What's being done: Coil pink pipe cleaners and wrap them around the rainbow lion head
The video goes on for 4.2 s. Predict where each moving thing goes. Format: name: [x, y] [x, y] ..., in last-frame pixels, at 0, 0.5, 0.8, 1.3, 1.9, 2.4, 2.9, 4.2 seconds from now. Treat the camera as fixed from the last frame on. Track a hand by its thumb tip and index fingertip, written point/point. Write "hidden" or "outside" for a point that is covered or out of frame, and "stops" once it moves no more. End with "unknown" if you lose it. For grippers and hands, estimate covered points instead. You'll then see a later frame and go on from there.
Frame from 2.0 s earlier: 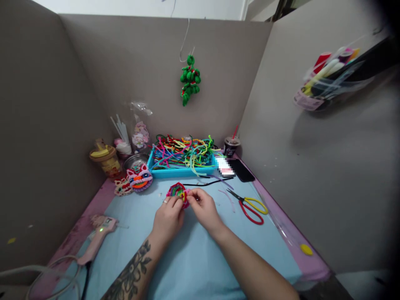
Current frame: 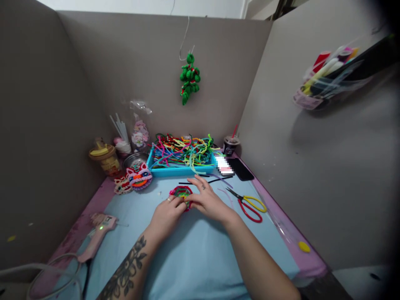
rainbow pipe-cleaner lion head with pink trim: [181, 197] [182, 198] [184, 202] [188, 209] [187, 211] [173, 191] [176, 189] [177, 187]
left hand: [182, 210]/[186, 208] [182, 211]/[188, 209] [180, 215]/[187, 214] [184, 221]/[190, 220] [187, 222]/[190, 220] [178, 198]/[175, 186] [177, 195]/[174, 184] [177, 195]/[175, 190]
right hand: [192, 203]/[184, 200] [193, 204]/[188, 207] [194, 205]/[187, 208] [193, 205]/[191, 208] [191, 205]/[191, 206] [199, 187]/[196, 182] [185, 198]/[182, 195] [186, 198]/[186, 185]

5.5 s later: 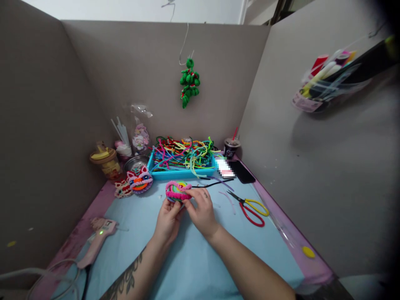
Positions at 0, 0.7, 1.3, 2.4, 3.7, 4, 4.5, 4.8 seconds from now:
rainbow pipe-cleaner lion head with pink trim: [178, 192] [180, 191] [189, 193] [187, 196] [185, 196] [185, 195] [185, 195] [189, 190]
left hand: [181, 200]/[178, 194] [178, 201]/[178, 196] [177, 205]/[173, 194] [181, 207]/[185, 201] [176, 204]/[181, 197] [177, 204]/[178, 196] [178, 205]/[178, 204] [168, 196]/[161, 188]
right hand: [186, 199]/[184, 193] [189, 196]/[192, 187] [197, 192]/[198, 184] [192, 195]/[195, 187] [190, 197]/[193, 189] [191, 197]/[194, 188] [190, 198]/[193, 188] [197, 193]/[199, 184]

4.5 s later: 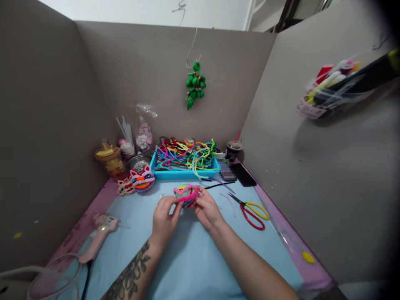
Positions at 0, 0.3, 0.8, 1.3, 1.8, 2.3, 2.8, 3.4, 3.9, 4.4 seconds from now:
rainbow pipe-cleaner lion head with pink trim: [188, 195] [191, 191] [186, 193] [186, 190] [184, 193] [179, 192] [183, 198] stops
left hand: [181, 205]/[181, 203] [171, 195]/[164, 187] [179, 200]/[178, 191] [180, 200]/[177, 190] [179, 198]/[175, 184] [179, 199]/[170, 184] [178, 199]/[179, 192] [180, 201]/[181, 193] [180, 200]/[181, 192] [184, 202]/[184, 193]
right hand: [193, 198]/[196, 189] [199, 194]/[201, 185] [194, 197]/[196, 190] [190, 199]/[192, 197] [186, 202]/[188, 200] [192, 202]/[191, 192] [188, 203]/[182, 200] [187, 204]/[181, 203] [188, 203]/[183, 201] [188, 202]/[185, 204]

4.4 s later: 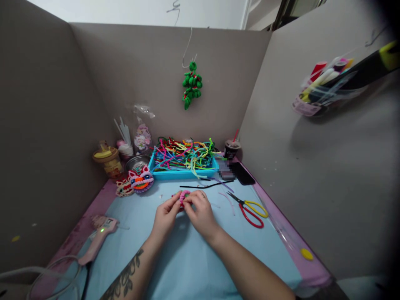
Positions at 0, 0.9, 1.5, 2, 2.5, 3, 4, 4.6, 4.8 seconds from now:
left hand: [182, 202]/[182, 193] [182, 201]/[181, 192] [182, 202]/[182, 194] [179, 199]/[178, 192] [180, 199]/[178, 194] [183, 201]/[181, 196] [184, 208]/[178, 191] [181, 201]/[169, 188] [179, 201]/[168, 188]

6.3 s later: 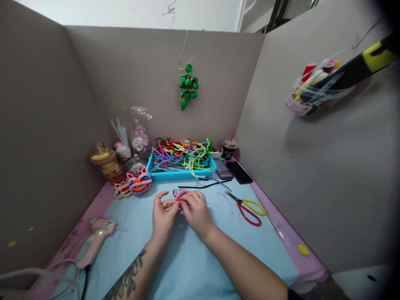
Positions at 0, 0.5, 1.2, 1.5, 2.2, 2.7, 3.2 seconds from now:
left hand: [179, 201]/[168, 194] [176, 199]/[166, 188] [175, 199]/[169, 188] [175, 198]/[171, 191] [176, 199]/[172, 190] [169, 197]/[166, 186] [178, 203]/[177, 195]
right hand: [182, 200]/[179, 201] [184, 200]/[179, 193] [183, 203]/[182, 190] [183, 204]/[180, 190] [184, 202]/[184, 188] [186, 195]/[188, 187] [184, 200]/[189, 187]

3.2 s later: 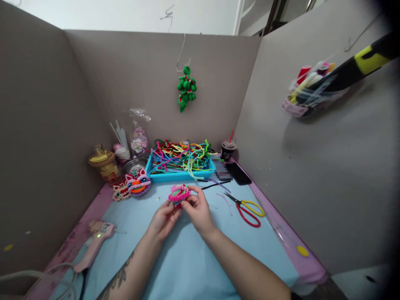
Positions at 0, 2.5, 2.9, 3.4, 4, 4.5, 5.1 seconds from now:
rainbow pipe-cleaner lion head with pink trim: [179, 194] [165, 190] [164, 189] [164, 188] [162, 189] [173, 192] [177, 194]
left hand: [176, 205]/[176, 197] [163, 201]/[159, 192] [164, 200]/[158, 192] [163, 199]/[156, 191] [163, 196]/[157, 189] [171, 201]/[165, 184] [177, 202]/[169, 189]

